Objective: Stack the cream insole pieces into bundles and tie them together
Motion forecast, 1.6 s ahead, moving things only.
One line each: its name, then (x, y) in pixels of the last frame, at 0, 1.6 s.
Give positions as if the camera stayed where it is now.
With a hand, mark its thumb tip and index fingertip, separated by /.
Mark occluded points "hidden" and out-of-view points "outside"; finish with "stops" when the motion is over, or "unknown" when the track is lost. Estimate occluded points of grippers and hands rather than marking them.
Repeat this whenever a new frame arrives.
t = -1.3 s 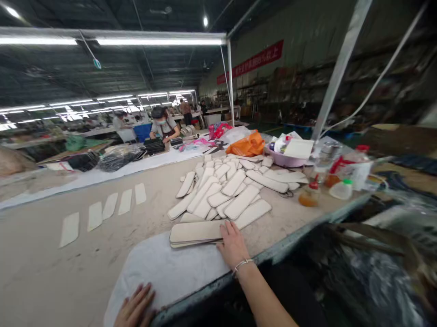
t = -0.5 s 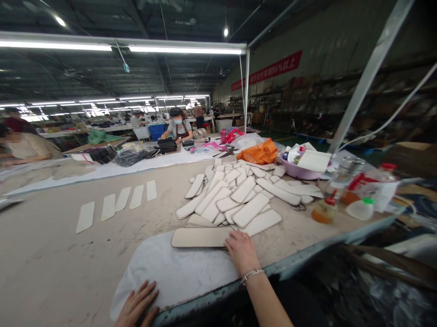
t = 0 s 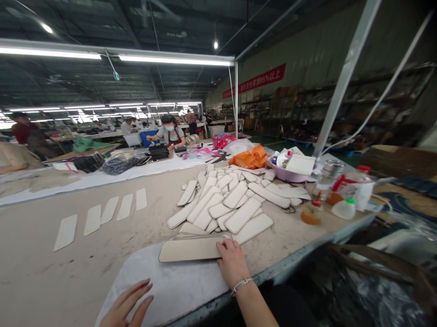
beige rounded insole backing piece: (193, 249) (217, 245)
right hand: (221, 258)/(216, 247) (214, 280)/(209, 280)

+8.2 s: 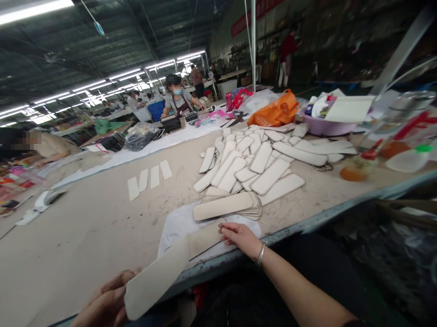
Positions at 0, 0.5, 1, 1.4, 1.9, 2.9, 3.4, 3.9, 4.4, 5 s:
cream insole padding strip: (158, 277) (159, 281) (172, 266) (193, 245) (195, 243) stops
right hand: (221, 230)/(218, 227) (208, 244)/(205, 244) (216, 233)/(222, 237) (227, 226)/(230, 232) (226, 227)/(230, 232) (228, 228)/(229, 227) stops

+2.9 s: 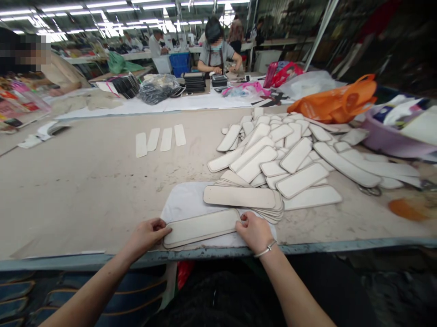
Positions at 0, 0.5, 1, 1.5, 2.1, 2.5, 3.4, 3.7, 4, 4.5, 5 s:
left hand: (172, 228)/(165, 232) (170, 229)/(164, 235) (168, 228)/(165, 234) (170, 226)/(165, 232) (170, 227)/(165, 232) (168, 228)/(164, 233) (166, 231)/(157, 228) (167, 251)/(170, 242) (168, 252)/(174, 246) stops
right hand: (241, 222)/(242, 221) (241, 222)/(242, 221) (239, 222)/(241, 221) (241, 222)/(241, 221) (240, 222)/(241, 221) (239, 222)/(241, 221) (240, 222)/(241, 220) (239, 223)/(241, 221) (241, 225)/(241, 221) (231, 234)/(226, 225) (232, 232)/(226, 222)

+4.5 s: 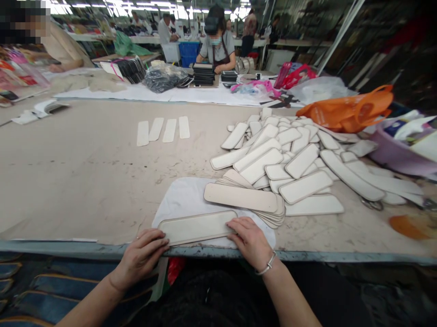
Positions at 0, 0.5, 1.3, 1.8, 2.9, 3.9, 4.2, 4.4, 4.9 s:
cream insole padding strip: (198, 227) (198, 226) (199, 230) (198, 230) (205, 232) (204, 234) stops
left hand: (163, 247)/(168, 242) (163, 246)/(168, 242) (162, 246)/(169, 243) (163, 246)/(169, 243) (196, 253)/(206, 223) unknown
right hand: (230, 234)/(226, 225) (231, 233)/(226, 222) (235, 222)/(229, 214) (235, 221)/(228, 213) (246, 224)/(242, 215) (235, 227)/(234, 208) (232, 230)/(227, 206) (228, 230)/(232, 203) (233, 222)/(246, 197)

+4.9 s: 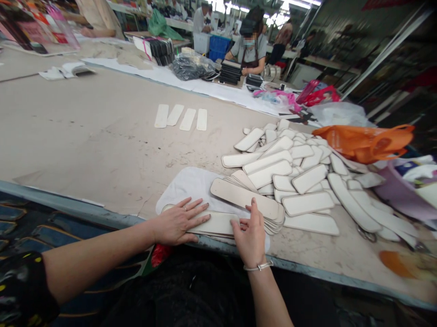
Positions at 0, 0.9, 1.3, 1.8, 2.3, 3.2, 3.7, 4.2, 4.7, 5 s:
beige rounded insole backing piece: (203, 223) (204, 223) (201, 221) (207, 225) (202, 224) (213, 228) (235, 255) (250, 276) (266, 285) (264, 286)
cream insole padding strip: (206, 223) (207, 224) (202, 221) (207, 224) (202, 223) (214, 227) (235, 254) (251, 275) (267, 284) (264, 285)
right hand: (237, 219)/(254, 198) (240, 220)/(256, 201) (196, 246)/(209, 217) (216, 242)/(227, 219) (215, 243)/(227, 219) (258, 226)/(258, 213) (263, 231)/(265, 225) (279, 240)/(261, 231) (285, 244)/(268, 240) (280, 246)/(266, 242)

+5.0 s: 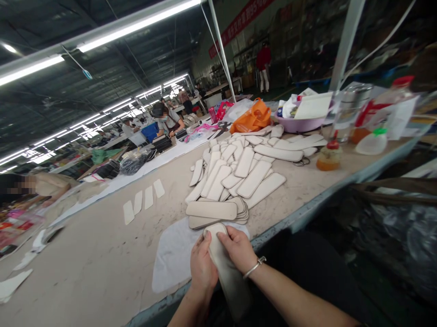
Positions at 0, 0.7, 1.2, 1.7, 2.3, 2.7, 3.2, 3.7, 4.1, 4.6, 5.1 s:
beige rounded insole backing piece: (227, 270) (220, 262) (219, 266) (223, 276) (226, 281) (225, 293) (191, 251) (190, 245) (187, 244) (188, 255) (194, 250)
cream insole padding strip: (227, 269) (220, 262) (219, 265) (223, 275) (226, 280) (225, 292) (191, 250) (190, 244) (187, 243) (188, 255) (194, 249)
left hand: (211, 232)/(215, 230) (204, 222)/(208, 219) (204, 223)/(209, 225) (207, 229)/(213, 228) (217, 233)/(220, 234) (214, 246)/(219, 238) (168, 226)/(173, 220) (174, 228)/(172, 226) (167, 229)/(176, 224) unknown
right hand: (219, 233)/(216, 238) (213, 238)/(214, 249) (212, 240)/(216, 253) (215, 239)/(210, 239) (218, 233)/(213, 242) (216, 252)/(215, 258) (208, 253)/(212, 263) (209, 248)/(218, 258) (206, 255)/(211, 260) (211, 266)/(210, 266) (215, 252)/(218, 256)

